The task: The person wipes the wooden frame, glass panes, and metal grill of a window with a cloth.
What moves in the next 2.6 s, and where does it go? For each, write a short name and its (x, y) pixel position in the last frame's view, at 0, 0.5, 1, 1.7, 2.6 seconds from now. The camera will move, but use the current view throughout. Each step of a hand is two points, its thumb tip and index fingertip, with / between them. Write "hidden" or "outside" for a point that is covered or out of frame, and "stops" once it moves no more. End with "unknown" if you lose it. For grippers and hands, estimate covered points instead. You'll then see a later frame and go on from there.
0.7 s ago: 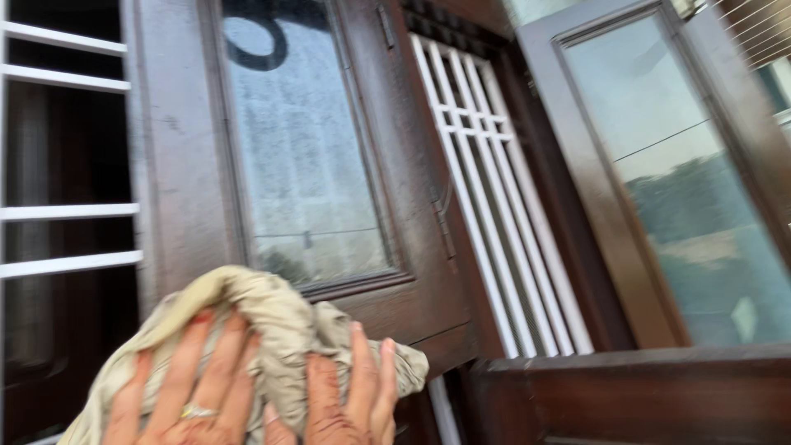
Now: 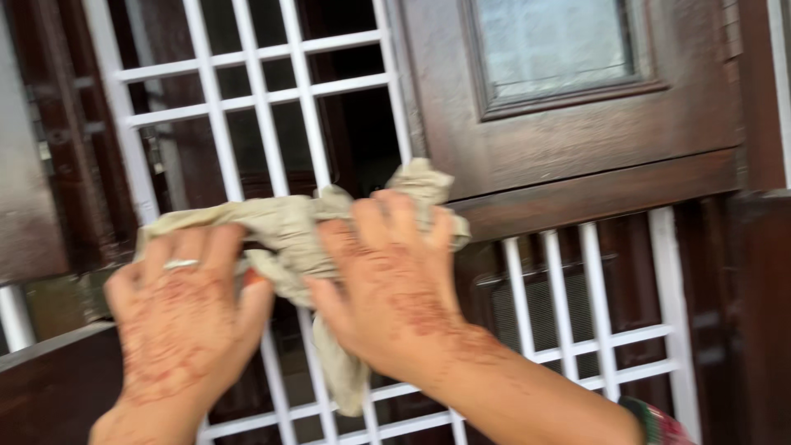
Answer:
beige cleaning cloth: (300, 247) (200, 279) (227, 281) (336, 220) (222, 410)
left hand: (267, 279)/(237, 231) (170, 290)/(142, 252) (201, 282)/(177, 235) (332, 208)/(315, 204) (237, 395)/(201, 367)
right hand: (316, 288)/(332, 236) (197, 289)/(212, 247) (232, 309)/(223, 253) (341, 226)/(335, 183) (233, 384)/(252, 340)

